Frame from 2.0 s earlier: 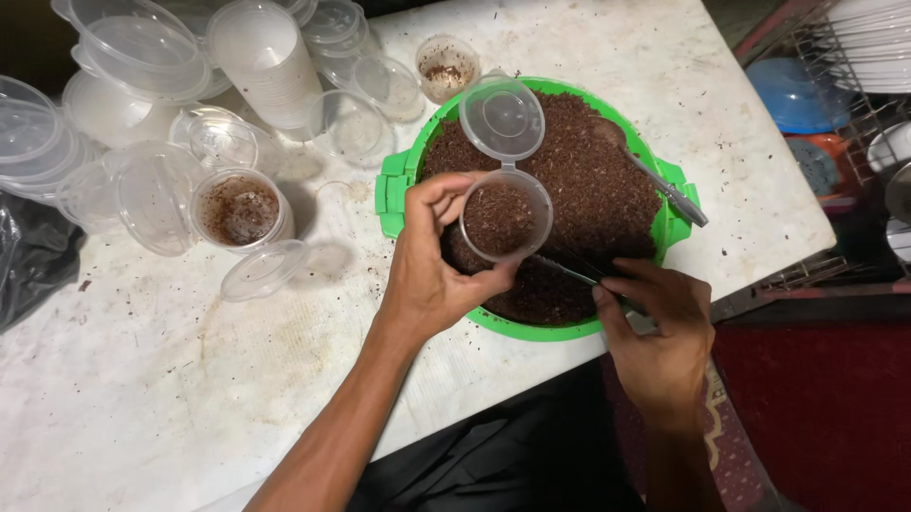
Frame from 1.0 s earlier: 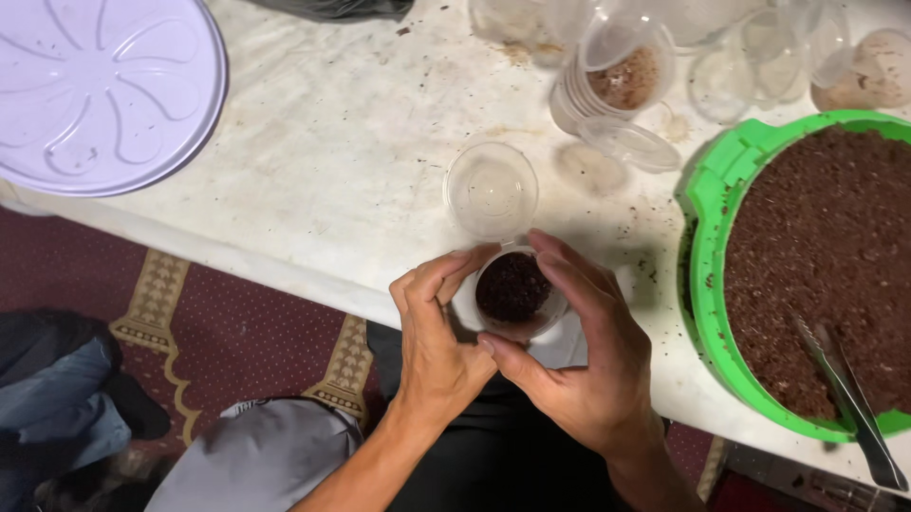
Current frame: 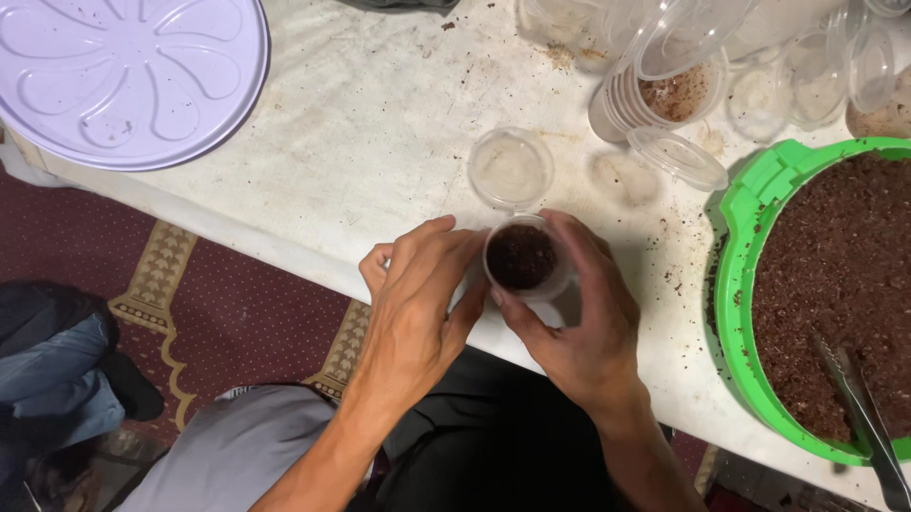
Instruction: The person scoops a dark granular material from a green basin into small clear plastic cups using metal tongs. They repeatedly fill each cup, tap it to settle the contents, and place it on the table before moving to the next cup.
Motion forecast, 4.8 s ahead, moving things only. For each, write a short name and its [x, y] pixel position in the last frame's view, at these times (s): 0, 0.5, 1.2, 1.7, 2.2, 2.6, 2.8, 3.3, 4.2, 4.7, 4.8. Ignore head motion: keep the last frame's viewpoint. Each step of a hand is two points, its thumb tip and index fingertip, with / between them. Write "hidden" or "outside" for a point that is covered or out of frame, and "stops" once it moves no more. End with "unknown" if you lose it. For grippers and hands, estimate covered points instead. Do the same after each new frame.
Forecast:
small clear plastic cup with hinged lid: [527, 257] [511, 256] [533, 271] [512, 266] [507, 263] [518, 268] [519, 267] [534, 269] [705, 351] [909, 353] outside
metal tongs: [861, 411] [861, 411] [861, 411] [861, 411] [861, 411] [861, 411] [861, 411] [861, 411] [861, 411] [870, 444] [863, 449]
left hand: [481, 279]/[495, 241] [436, 267]/[463, 236] [406, 271]/[453, 237] [454, 277]/[476, 234] [530, 289]/[504, 280] [533, 301]/[507, 232] [522, 297]/[510, 232] [520, 300]/[525, 245] [697, 382]/[706, 302] [817, 377]/outside [849, 363]/outside
right hand: [500, 286]/[556, 218] [491, 283]/[537, 221] [488, 277]/[571, 219] [481, 312]/[543, 216] [573, 303]/[647, 232] [555, 292]/[577, 231] [555, 293]/[555, 242] [574, 282]/[570, 241] [723, 364]/[760, 336] outside outside

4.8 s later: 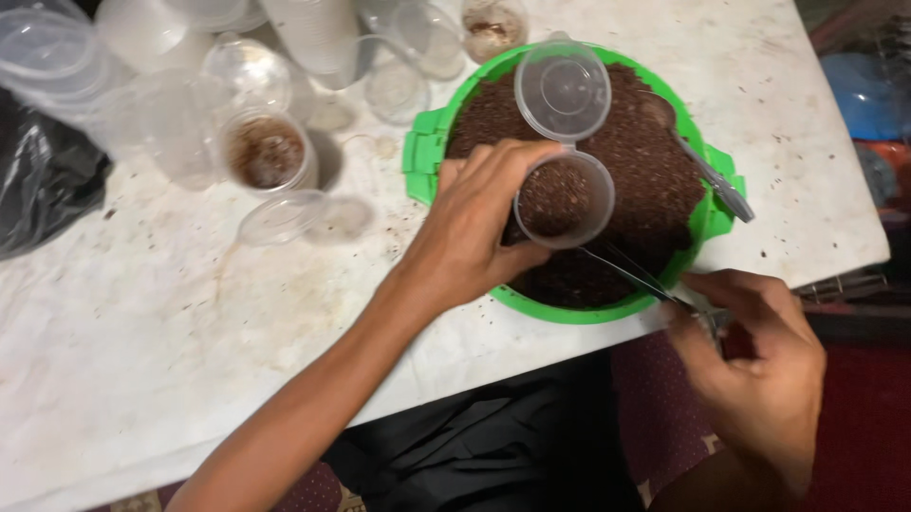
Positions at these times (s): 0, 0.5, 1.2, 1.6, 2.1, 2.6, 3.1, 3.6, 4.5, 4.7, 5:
small clear plastic cup with hinged lid: [564, 199] [527, 184] [520, 189] [526, 193] [532, 197] [534, 198] [536, 201] [537, 199] [531, 195] [493, 162] [496, 164]
metal tongs: [652, 284] [639, 240] [645, 246] [717, 248] [644, 246] [632, 256] [639, 237] [638, 248] [656, 268] [679, 272] [619, 277]
left hand: [549, 252]/[565, 153] [520, 231]/[521, 140] [523, 232]/[513, 145] [524, 241]/[521, 148] [527, 249]/[526, 153] [530, 252]/[529, 152] [529, 258]/[529, 157] [531, 258]/[528, 155] [531, 249]/[523, 153] [506, 207]/[476, 118] [509, 208]/[483, 124]
right hand: [668, 309]/[690, 279] [673, 233]/[710, 215] [631, 233]/[640, 220] [707, 226]/[713, 219] [623, 229]/[636, 216] [613, 244]/[626, 230] [628, 219]/[638, 211] [626, 235]/[639, 221] [640, 247]/[645, 254] [666, 252]/[679, 245] [602, 268]/[610, 256]

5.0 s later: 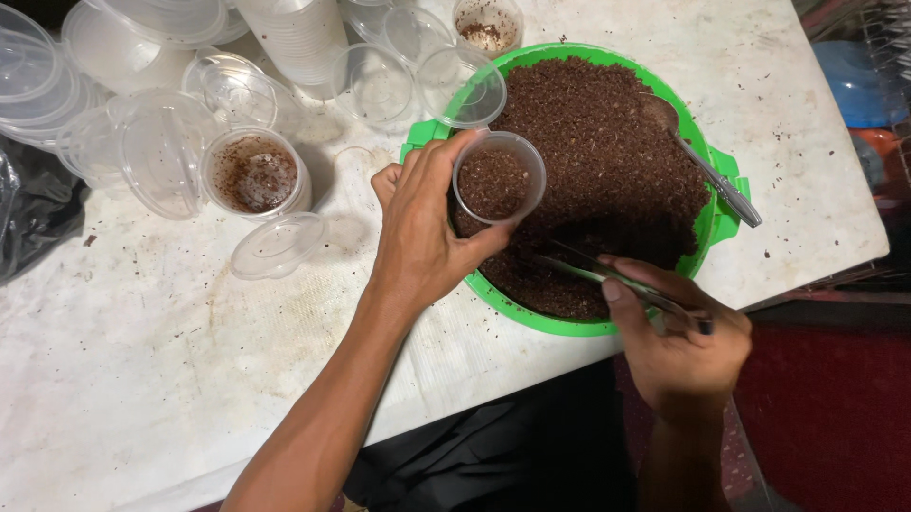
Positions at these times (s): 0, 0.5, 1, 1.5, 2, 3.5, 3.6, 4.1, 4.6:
small clear plastic cup with hinged lid: [498, 178] [509, 186] [538, 215] [532, 205] [527, 205] [556, 234] [558, 233] [555, 233] [551, 227]
metal tongs: [626, 287] [657, 281] [725, 291] [695, 303] [707, 332] [676, 311] [672, 308] [654, 277] [677, 293]
left hand: [513, 222]/[484, 137] [516, 235]/[495, 141] [533, 271]/[532, 168] [536, 259]/[522, 158] [528, 263]/[515, 159] [549, 284]/[549, 188] [548, 286]/[551, 187] [545, 286]/[549, 187] [542, 280]/[543, 181]
right hand: [610, 281]/[619, 269] [648, 262]/[654, 263] [720, 270]/[732, 270] [674, 259]/[738, 332] [686, 341]/[690, 308] [651, 289]/[665, 298] [648, 275]/[661, 303] [634, 267]/[649, 258] [653, 264]/[665, 267]

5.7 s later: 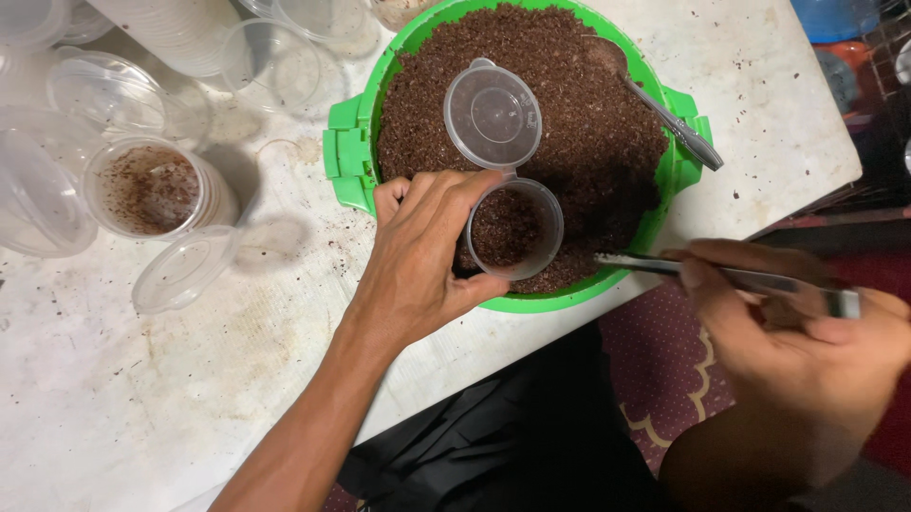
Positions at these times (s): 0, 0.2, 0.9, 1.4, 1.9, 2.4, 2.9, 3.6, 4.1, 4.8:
small clear plastic cup with hinged lid: [514, 228] [513, 226] [509, 219] [509, 217] [505, 215] [505, 216] [501, 209] [506, 218] [507, 218] [494, 206]
metal tongs: [726, 279] [735, 274] [648, 254] [622, 288] [641, 264] [639, 289] [709, 278] [686, 280] [701, 261] [725, 263]
left hand: [509, 271]/[506, 180] [508, 272]/[504, 177] [504, 277]/[497, 170] [507, 274]/[496, 166] [502, 278]/[491, 166] [504, 268]/[491, 165] [501, 273]/[485, 161] [507, 269]/[494, 170] [506, 271]/[494, 163] [496, 267]/[479, 157]
right hand: [687, 259]/[705, 248] [719, 250]/[746, 252] [618, 233]/[630, 225] [585, 269]/[604, 264] [617, 242]/[626, 242] [601, 261]/[613, 266] [672, 252]/[710, 244] [659, 260]/[671, 263] [682, 236]/[792, 309] [724, 251]/[747, 250]

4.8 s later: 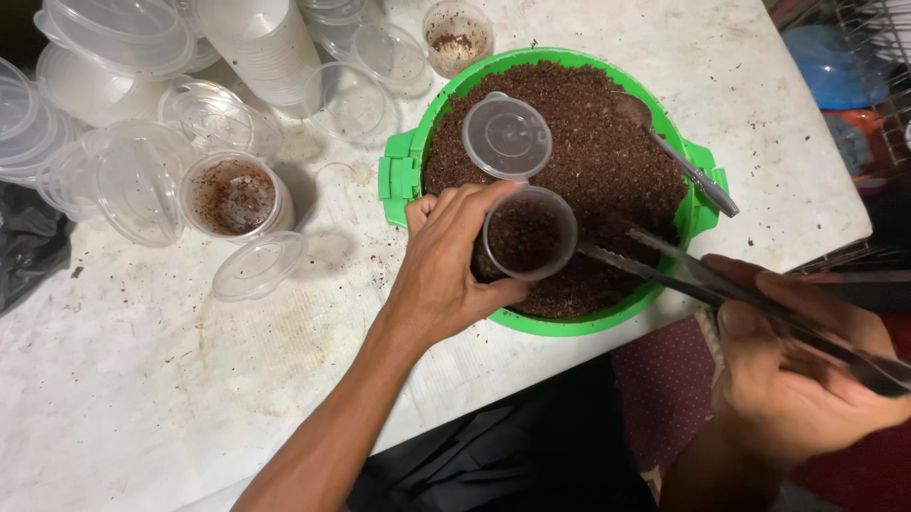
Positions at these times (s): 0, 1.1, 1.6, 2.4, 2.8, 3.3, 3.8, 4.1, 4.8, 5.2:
small clear plastic cup with hinged lid: [530, 233] [502, 258] [313, 396] [227, 444] [251, 395] [256, 402] [261, 400] [264, 403] [258, 401] [244, 407]
metal tongs: [740, 300] [611, 292] stops
left hand: [526, 289]/[520, 189] [513, 308]/[486, 212] [341, 425]/[279, 375] [245, 455]/[189, 442] [271, 439]/[217, 403] [215, 445]/[167, 427] [210, 448]/[190, 421] [183, 460]/[173, 431] [242, 447]/[190, 425] [197, 461]/[196, 420]
right hand: [739, 289]/[760, 288] [591, 328]/[629, 303] [349, 383]/[332, 354] [249, 488]/[236, 414] [261, 445]/[233, 360] [259, 433]/[248, 353] [279, 439]/[244, 345] [266, 441]/[250, 355] [268, 436]/[248, 352] [258, 436]/[231, 362]

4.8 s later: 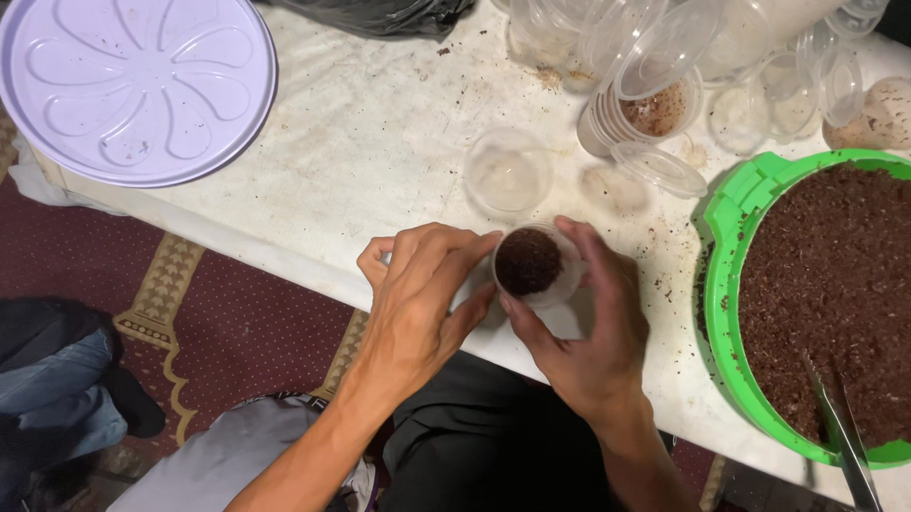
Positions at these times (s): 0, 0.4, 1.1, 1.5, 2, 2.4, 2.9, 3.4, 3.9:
small clear plastic cup with hinged lid: [535, 265] [519, 260] [529, 270] [525, 267] [536, 268] [538, 275] [595, 296] [802, 347] [901, 300]
metal tongs: [840, 432] [840, 432] [840, 432] [840, 432] [840, 432] [840, 432] [840, 432] [840, 432] [886, 438]
left hand: [487, 286]/[497, 240] [454, 267]/[497, 240] [441, 260]/[475, 229] [448, 264]/[480, 236] [444, 260]/[478, 235] [497, 321]/[505, 239] [572, 312]/[600, 247] [761, 395]/[840, 303] [848, 342]/outside
right hand: [506, 295]/[577, 224] [494, 287]/[559, 220] [496, 294]/[555, 222] [483, 306]/[555, 223] [503, 290]/[564, 228] [499, 303]/[588, 224] [558, 347]/[656, 251] outside outside

